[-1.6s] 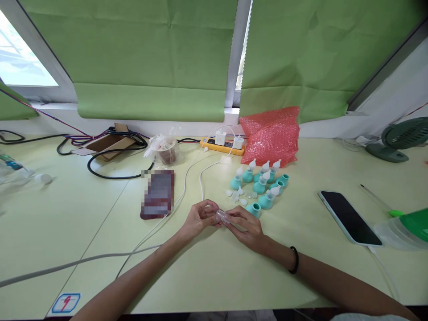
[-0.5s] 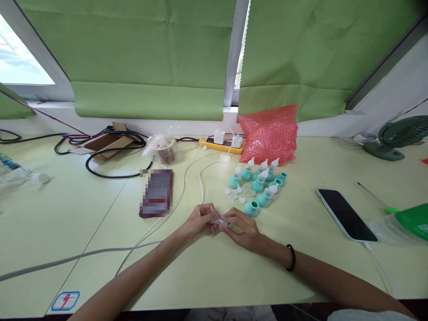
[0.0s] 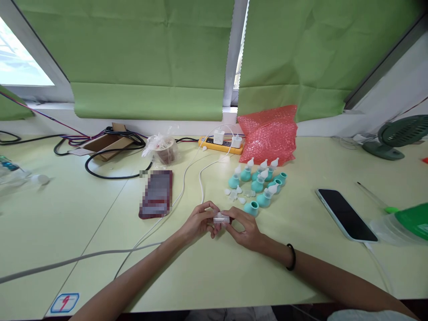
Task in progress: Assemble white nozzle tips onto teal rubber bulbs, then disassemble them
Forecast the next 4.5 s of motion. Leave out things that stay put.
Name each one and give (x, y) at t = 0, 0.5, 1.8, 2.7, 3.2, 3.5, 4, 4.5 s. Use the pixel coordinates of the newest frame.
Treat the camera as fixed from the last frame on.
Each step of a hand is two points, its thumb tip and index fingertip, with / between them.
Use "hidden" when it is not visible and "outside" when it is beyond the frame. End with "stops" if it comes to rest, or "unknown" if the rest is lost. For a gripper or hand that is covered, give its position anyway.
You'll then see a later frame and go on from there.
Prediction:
teal rubber bulb: (251, 209) (251, 209) (251, 209) (251, 209) (251, 209) (251, 209) (251, 209) (222, 219)
clear plastic connector: (221, 218) (224, 215) (224, 214) (224, 215) (223, 217) (225, 218) (295, 201) (253, 219)
left hand: (219, 212)/(217, 215) (223, 221)/(222, 211) (223, 222)/(219, 214) (220, 221)/(223, 211) (222, 215)/(224, 215) (224, 219)/(224, 216) (257, 219)/(254, 199) (228, 225)/(229, 217)
right hand: (225, 224)/(221, 215) (228, 220)/(224, 212) (225, 222)/(220, 210) (226, 220)/(223, 212) (226, 222)/(221, 214) (226, 224)/(222, 213) (290, 205)/(292, 195) (248, 224)/(243, 214)

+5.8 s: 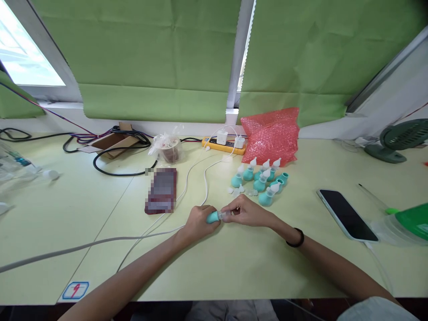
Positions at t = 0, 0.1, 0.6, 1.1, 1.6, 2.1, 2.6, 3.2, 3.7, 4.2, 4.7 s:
teal rubber bulb: (213, 218) (213, 219) (216, 219) (203, 203) (204, 205) (211, 210) (213, 216) (210, 212) (222, 237) (212, 217) (213, 218)
clear plastic connector: (224, 216) (224, 217) (226, 217) (209, 196) (212, 201) (217, 205) (222, 211) (217, 207) (231, 240) (219, 215) (222, 216)
white nozzle tip: hidden hidden hidden hidden hidden (243, 197) (230, 202) (231, 203) (231, 203) (231, 198) (230, 211)
left hand: (218, 218)/(217, 218) (219, 219)/(217, 218) (218, 219)/(219, 217) (214, 200)/(211, 205) (216, 203)/(212, 203) (223, 210)/(219, 209) (224, 216)/(223, 209) (216, 211)/(217, 205) (233, 243)/(232, 229) (220, 219)/(221, 216) (225, 217)/(216, 223)

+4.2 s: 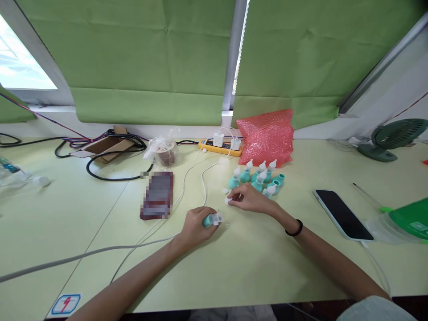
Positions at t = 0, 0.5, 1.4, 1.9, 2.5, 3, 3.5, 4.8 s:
teal rubber bulb: (209, 221) (211, 222) (214, 224) (211, 222) (214, 190) stops
clear plastic connector: (217, 218) (219, 219) (221, 221) (218, 218) (216, 182) stops
white nozzle tip: (228, 201) (227, 215) (226, 218) (224, 214) (218, 177) stops
clear plastic connector: hidden hidden hidden hidden hidden hidden (233, 196) (222, 214)
left hand: (217, 224)/(218, 220) (222, 221)/(214, 227) (227, 225)/(220, 226) (224, 222)/(219, 218) (214, 219)/(220, 210) (214, 217)/(219, 213) (216, 215)/(217, 213) (216, 211)/(220, 208)
right hand: (230, 202)/(228, 202) (233, 217)/(228, 211) (230, 220)/(225, 217) (226, 216)/(224, 213) (216, 176)/(217, 179) (234, 199)/(227, 197) (241, 199)/(233, 196) (218, 216)/(217, 216)

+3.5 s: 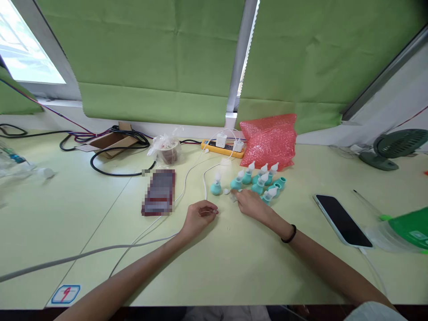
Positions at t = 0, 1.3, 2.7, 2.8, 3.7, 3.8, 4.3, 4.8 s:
clear plastic connector: (234, 196) (223, 213) (220, 213) (219, 213) (218, 214) (218, 213) (219, 213) (221, 210)
right hand: (242, 199)/(234, 196) (219, 215)/(218, 215) (220, 217)/(218, 214) (220, 217)/(219, 216) (221, 218)/(219, 214) (221, 218)/(219, 213) (221, 219)/(219, 213) (225, 217)/(222, 209)

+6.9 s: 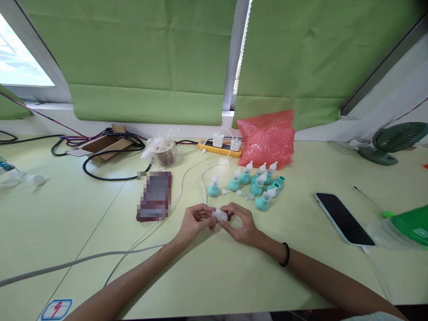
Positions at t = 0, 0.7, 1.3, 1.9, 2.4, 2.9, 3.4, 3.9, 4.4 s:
clear plastic connector: (220, 215) (219, 216) (219, 216) (219, 217) (219, 216) (217, 219) (215, 214) (211, 210) (210, 209)
left hand: (220, 220)/(216, 214) (220, 220)/(217, 216) (220, 221)/(217, 216) (219, 222)/(217, 216) (220, 222)/(217, 216) (220, 222)/(219, 214) (216, 214)/(217, 211) (215, 216)/(217, 207) (215, 213)/(214, 205)
right hand: (222, 223)/(220, 212) (221, 223)/(220, 214) (220, 223)/(217, 214) (220, 224)/(220, 215) (220, 224)/(221, 216) (221, 225)/(221, 215) (240, 197)/(241, 189) (282, 182)/(285, 174) (274, 191)/(277, 186)

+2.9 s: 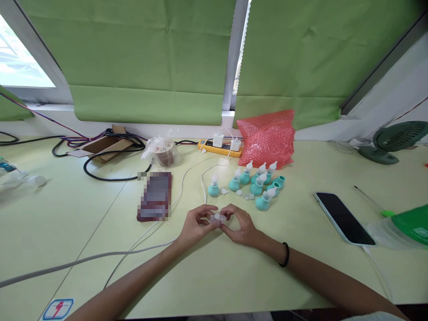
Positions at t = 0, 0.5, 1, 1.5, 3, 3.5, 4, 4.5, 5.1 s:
clear plastic connector: (217, 218) (215, 214) (211, 210) (210, 209) (221, 219) (220, 220) (220, 224) (228, 198) (212, 202)
teal rubber bulb: (274, 186) (274, 186) (274, 186) (276, 185) (233, 225) (234, 222) (233, 224) (239, 209) (206, 214)
left hand: (220, 222)/(218, 214) (216, 214)/(216, 211) (215, 216)/(217, 207) (215, 213)/(214, 205) (223, 218)/(220, 219) (224, 222)/(220, 220) (225, 228)/(226, 223) (228, 238)/(230, 220) (210, 216)/(212, 210)
right hand: (221, 225)/(221, 215) (240, 197)/(241, 188) (281, 182)/(285, 174) (274, 190)/(277, 186) (230, 224)/(227, 219) (226, 225)/(226, 219) (223, 235)/(226, 226) (231, 208)/(231, 202) (234, 203)/(229, 191)

